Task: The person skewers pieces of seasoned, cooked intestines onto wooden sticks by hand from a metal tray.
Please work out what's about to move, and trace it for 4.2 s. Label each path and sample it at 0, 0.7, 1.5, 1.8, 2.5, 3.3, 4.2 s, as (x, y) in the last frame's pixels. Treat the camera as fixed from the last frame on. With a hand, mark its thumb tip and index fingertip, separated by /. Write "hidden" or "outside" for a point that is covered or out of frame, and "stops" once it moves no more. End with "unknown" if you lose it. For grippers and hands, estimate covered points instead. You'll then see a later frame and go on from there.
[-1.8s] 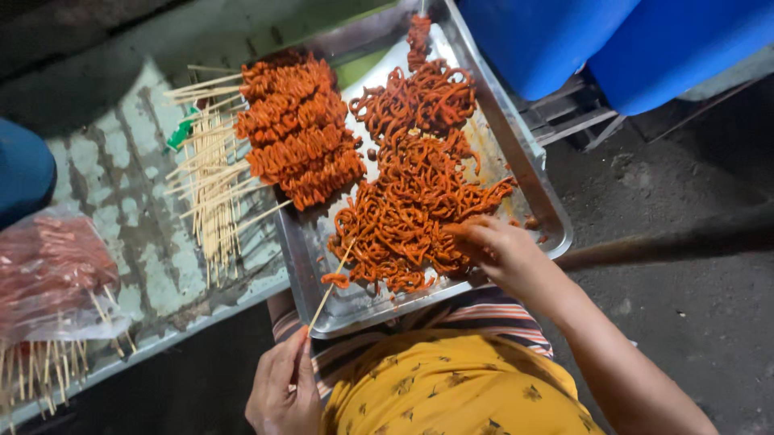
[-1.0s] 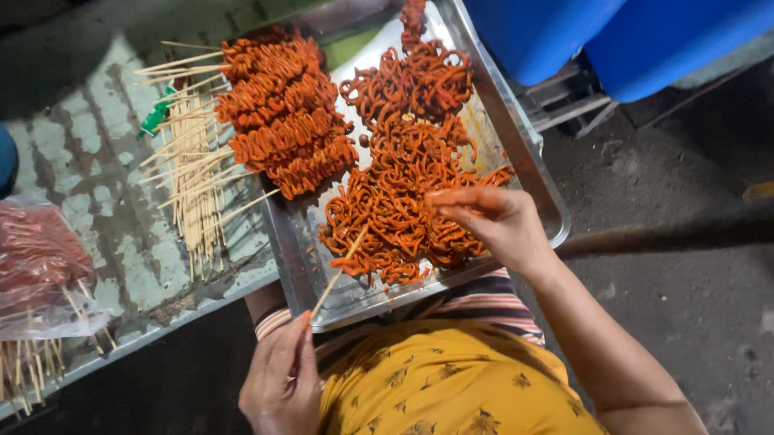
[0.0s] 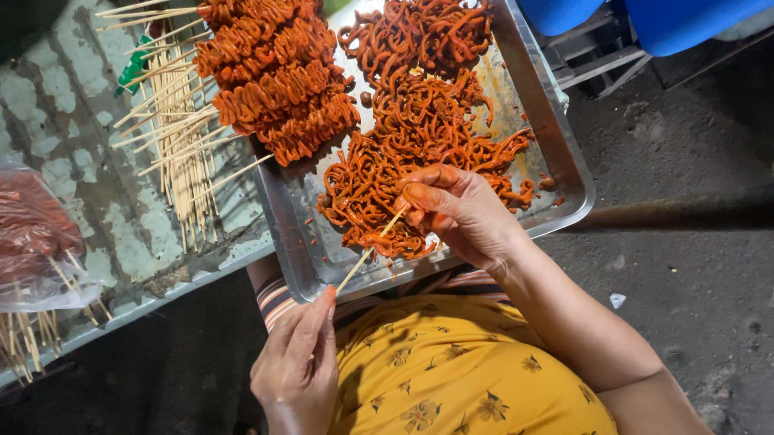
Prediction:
wooden skewer with threaded intestine: (370, 249) (364, 246) (355, 244) (363, 243) (357, 244) (360, 246) (363, 250)
orange seasoned intestine strand: (409, 207) (400, 206) (399, 202) (390, 199) (389, 206) stops
right hand: (421, 191)/(412, 181) (416, 193)/(409, 187) (421, 182)/(414, 170) (414, 183)/(402, 175) (414, 198)/(405, 182) (413, 197)/(405, 181) (412, 179)/(392, 171)

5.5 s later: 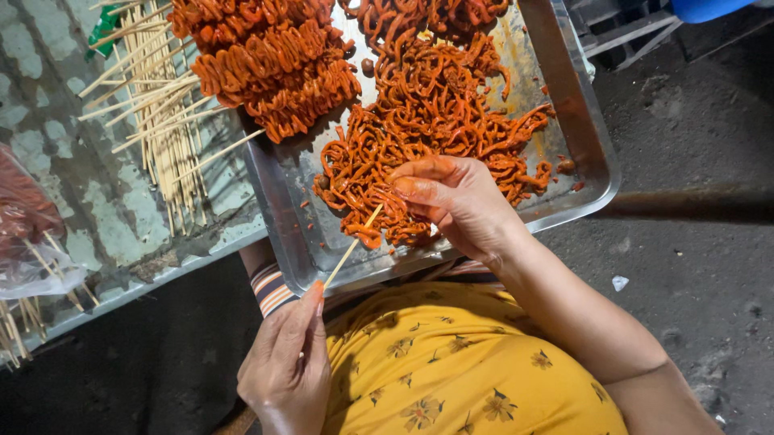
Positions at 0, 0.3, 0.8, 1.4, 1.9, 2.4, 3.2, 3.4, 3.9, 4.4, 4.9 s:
wooden skewer with threaded intestine: (358, 239) (355, 236) (358, 239) (359, 236) (372, 222) (366, 213) (289, 221) (291, 222) (268, 219) (280, 222) (281, 228)
orange seasoned intestine strand: (389, 201) (387, 197) (389, 201) (374, 199) (379, 201) (352, 240) (279, 252) (280, 252) (258, 253) (267, 255) (269, 258)
left hand: (318, 306)/(310, 285) (318, 304)/(309, 285) (317, 305)/(309, 283) (325, 294)/(318, 277) (336, 291)/(325, 268) (329, 290)/(323, 274) (260, 303)/(252, 292) (261, 304)/(251, 293) (243, 306)/(229, 296) (248, 307)/(236, 297) (250, 309)/(239, 298)
right hand: (411, 184)/(401, 173) (411, 188)/(402, 174) (411, 188)/(402, 176) (396, 184)/(372, 174) (395, 191)/(371, 182) (352, 235)/(329, 231) (404, 200)/(397, 157) (362, 224)/(350, 173) (377, 215)/(354, 200) (469, 174)/(456, 153) (467, 163)/(469, 152)

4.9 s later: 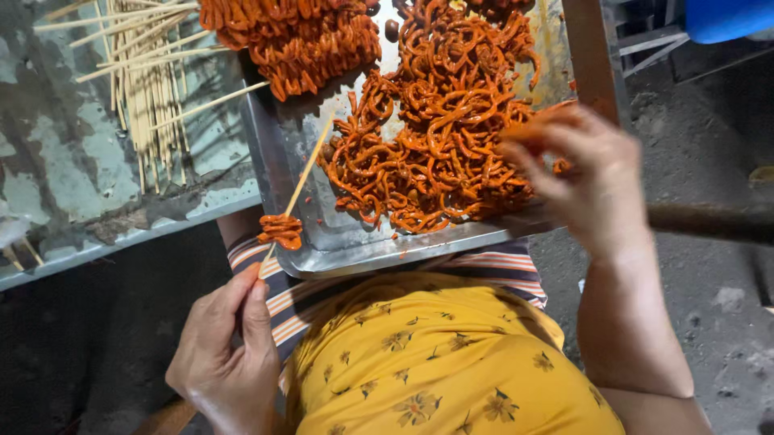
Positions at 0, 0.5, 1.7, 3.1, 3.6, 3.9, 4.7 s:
wooden skewer with threaded intestine: (298, 193) (308, 191) (368, 192) (388, 212) (391, 212) (381, 193) (383, 200)
orange seasoned intestine strand: (282, 226) (292, 224) (341, 224) (360, 237) (366, 237) (355, 229) (357, 229)
orange seasoned intestine strand: hidden (442, 145) (452, 147) (451, 162) (446, 163) (418, 179) (432, 154)
left hand: (256, 280)/(246, 267) (267, 279)/(255, 265) (304, 274)/(298, 260) (314, 279)/(309, 257) (324, 283)/(318, 264) (321, 277)/(312, 258) (322, 277)/(315, 259)
right hand: (509, 143)/(514, 131) (432, 154)/(451, 131) (487, 156)/(488, 135) (472, 158)/(454, 156) (465, 161)/(447, 142) (458, 159)/(429, 173) (459, 141)/(444, 131)

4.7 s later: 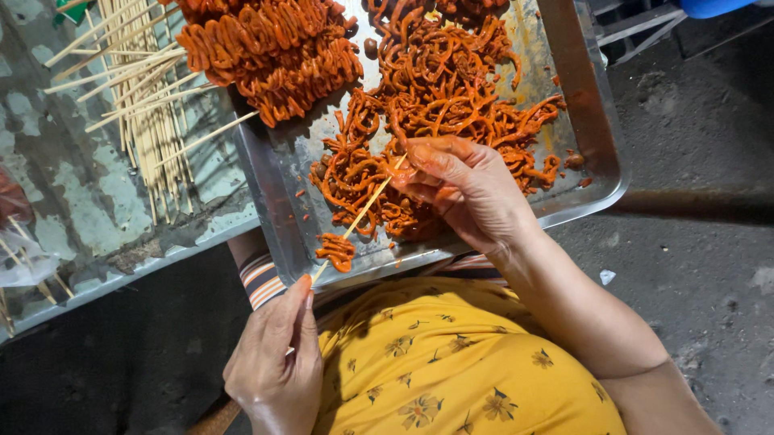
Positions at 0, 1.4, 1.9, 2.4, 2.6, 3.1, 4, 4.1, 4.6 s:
wooden skewer with threaded intestine: (360, 217) (355, 251) (344, 235) (344, 230) (346, 230) (377, 190) (370, 192) (375, 191) (385, 191)
orange seasoned intestine strand: (337, 248) (331, 277) (319, 263) (316, 261) (323, 254) (352, 231) (349, 225) (350, 222) (360, 218)
orange seasoned intestine strand: (406, 169) (404, 202) (390, 183) (387, 181) (390, 180) (365, 212) (358, 213) (362, 211) (374, 207)
left hand: (308, 296)/(298, 280) (294, 320)/(284, 301) (285, 311)/(275, 292) (282, 314)/(275, 293) (290, 299)/(282, 282) (321, 276)/(315, 263) (321, 269)/(312, 257) (325, 271)/(317, 258) (331, 270)/(324, 256)
right hand: (429, 155)/(416, 146) (420, 194)/(399, 170) (423, 162)/(412, 150) (422, 171)/(410, 155) (421, 169)/(408, 154) (388, 206)/(376, 196) (361, 245)/(343, 194) (357, 247)/(337, 199) (363, 234)/(348, 190)

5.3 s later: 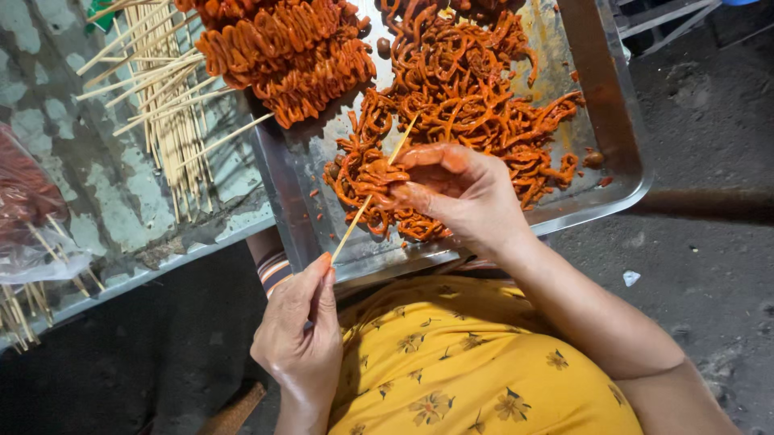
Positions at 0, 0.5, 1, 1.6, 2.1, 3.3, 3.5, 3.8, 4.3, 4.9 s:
wooden skewer with threaded intestine: (374, 191) (379, 195) (381, 197) (386, 197) (383, 203) (382, 194) (382, 197) (388, 197) (376, 201) (298, 200)
orange seasoned intestine strand: (374, 188) (379, 195) (385, 191) (390, 192) (387, 198) (380, 199) (382, 198) (383, 198) (363, 229) (292, 225)
orange seasoned intestine strand: (385, 174) (390, 179) (400, 174) (407, 170) (405, 173) (388, 181) (390, 183) (388, 185) (368, 216) (296, 211)
left hand: (328, 271)/(316, 257) (332, 273)/(324, 262) (340, 274)/(332, 258) (343, 277)/(337, 259) (336, 289)/(329, 264) (330, 280)/(326, 261) (333, 275)/(325, 260) (340, 274)/(333, 256) (340, 282)/(337, 262) (274, 284)/(268, 271)
right hand: (411, 192)/(407, 160) (417, 181)/(412, 159) (431, 158)/(430, 135) (438, 141)/(430, 122) (434, 146)/(429, 126) (412, 174)/(396, 168) (411, 180)/(393, 161) (401, 182)/(382, 164) (372, 211)/(355, 201) (490, 165)/(489, 148)

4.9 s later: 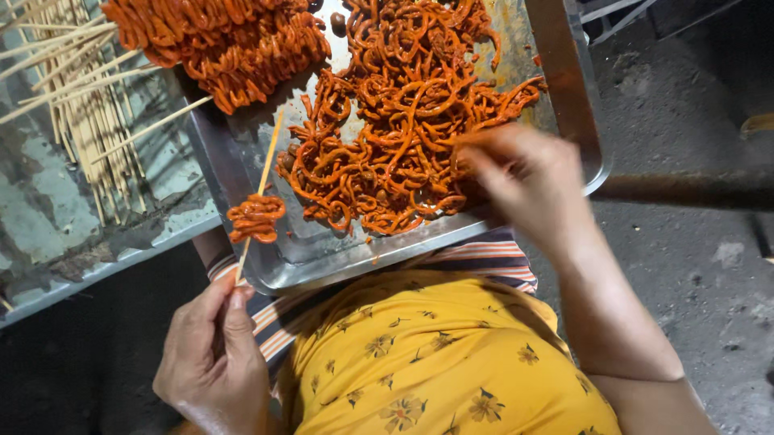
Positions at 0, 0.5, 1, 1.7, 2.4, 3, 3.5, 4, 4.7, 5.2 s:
wooden skewer with threaded intestine: (260, 197) (275, 203) (300, 201) (346, 211) (344, 213) (333, 225) (345, 216) (344, 209) stops
orange seasoned intestine strand: (254, 225) (269, 225) (290, 224) (332, 233) (330, 235) (316, 244) (330, 238) stops
orange seasoned intestine strand: (258, 209) (274, 210) (297, 210) (339, 220) (337, 222) (326, 233) (338, 224) stops
orange seasoned intestine strand: (457, 155) (457, 149) (458, 141) (407, 133) (401, 149) (397, 170) (391, 157) (385, 140) (397, 146) (396, 152)
left hand: (238, 290)/(230, 276) (246, 287)/(234, 273) (254, 288)/(243, 275) (291, 291)/(280, 274) (288, 291)/(277, 275) (266, 298)/(254, 278) (287, 292)/(274, 278) (291, 287)/(283, 276) stops
right hand: (464, 152)/(462, 135) (467, 155)/(470, 142) (465, 155)/(475, 130) (429, 133)/(415, 127) (419, 139)/(406, 136) (409, 164)/(401, 155) (409, 172)/(403, 153) (414, 135)/(392, 127) (421, 137)/(411, 123) (419, 139)/(412, 130)

